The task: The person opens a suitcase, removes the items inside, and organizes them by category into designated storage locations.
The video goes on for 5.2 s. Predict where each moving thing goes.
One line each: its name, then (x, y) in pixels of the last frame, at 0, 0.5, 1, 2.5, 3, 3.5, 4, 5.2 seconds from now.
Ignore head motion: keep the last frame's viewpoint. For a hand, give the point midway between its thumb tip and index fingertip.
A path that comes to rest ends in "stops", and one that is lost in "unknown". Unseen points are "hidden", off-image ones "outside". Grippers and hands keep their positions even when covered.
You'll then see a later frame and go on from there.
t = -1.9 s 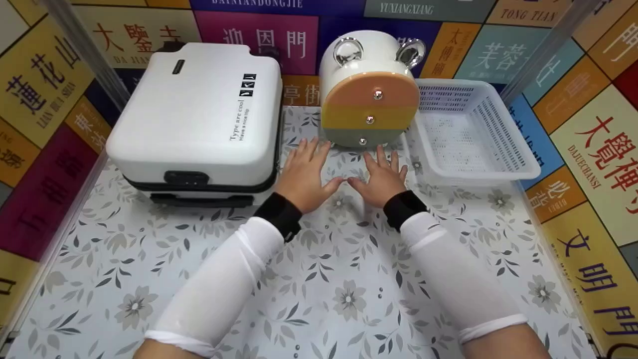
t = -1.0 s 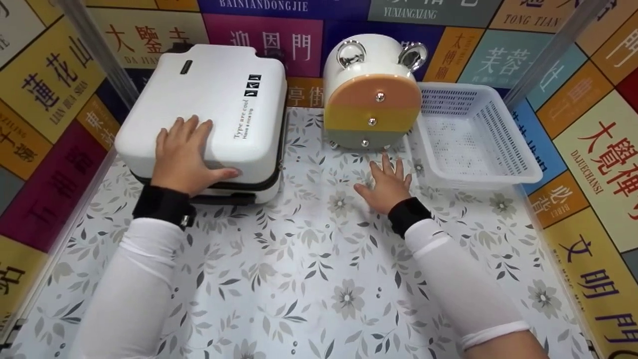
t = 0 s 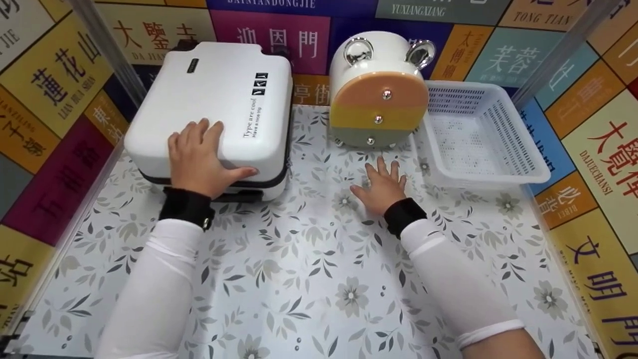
small white hard-shell suitcase: (213, 120) (214, 123) (216, 127) (219, 128) (218, 127) (221, 126) (225, 126) (228, 125)
left hand: (246, 143) (255, 147) (262, 147) (263, 147) (258, 148) (263, 147) (271, 144) (274, 143)
right hand: (365, 171) (353, 166) (325, 162) (314, 158) (315, 159) (319, 159) (325, 159) (328, 160)

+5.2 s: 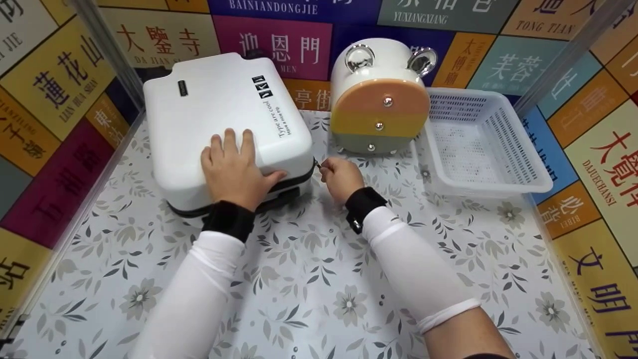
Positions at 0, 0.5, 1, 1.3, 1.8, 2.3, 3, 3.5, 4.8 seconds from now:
left hand: (274, 149) (274, 149) (278, 148) (279, 146) (283, 142) (230, 154) (230, 157) (231, 157) (246, 161)

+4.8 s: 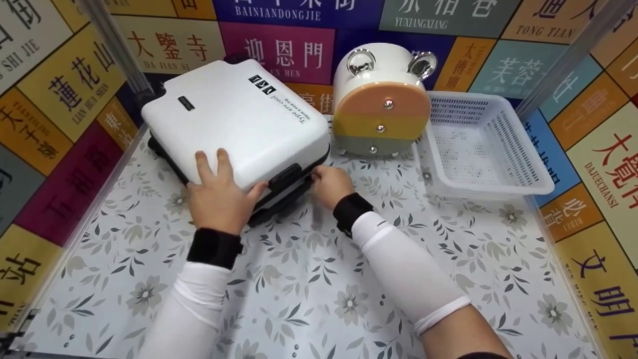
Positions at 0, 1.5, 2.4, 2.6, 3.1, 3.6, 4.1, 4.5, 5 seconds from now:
small white hard-shell suitcase: (237, 136) (237, 137) (237, 138) (238, 138) (239, 137) (234, 139) (227, 142) stops
left hand: (250, 162) (266, 164) (268, 170) (254, 172) (259, 172) (263, 175) (270, 173) (280, 166) (253, 161)

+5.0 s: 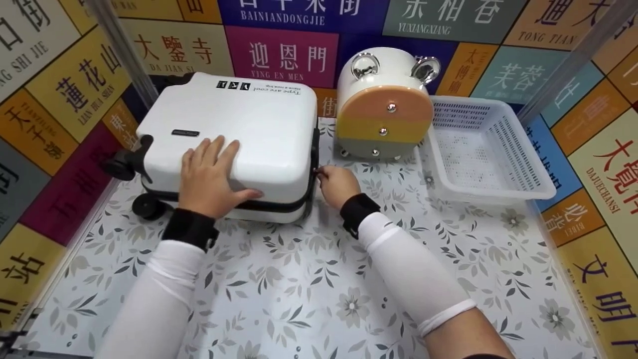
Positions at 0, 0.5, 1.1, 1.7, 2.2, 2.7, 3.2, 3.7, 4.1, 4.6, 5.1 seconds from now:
left hand: (257, 163) (245, 162) (249, 161) (256, 158) (259, 156) (240, 152) (221, 153) (223, 152) (227, 151) (229, 151) (233, 151)
right hand: (323, 169) (323, 169) (324, 169) (328, 169) (329, 171) (331, 170) (331, 170) (331, 170) (333, 173) stops

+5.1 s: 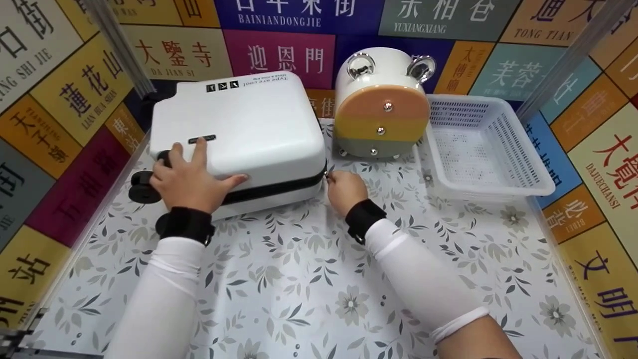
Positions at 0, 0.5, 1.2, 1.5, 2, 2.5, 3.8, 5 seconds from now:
right hand: (334, 175) (331, 177) (331, 176) (330, 175) (320, 177) (323, 173) (320, 168) (321, 167)

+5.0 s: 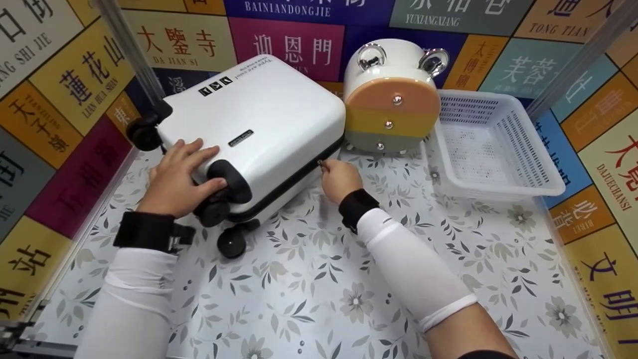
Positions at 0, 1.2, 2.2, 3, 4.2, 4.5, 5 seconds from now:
left hand: (229, 159) (260, 163) (279, 159) (252, 163) (259, 160) stops

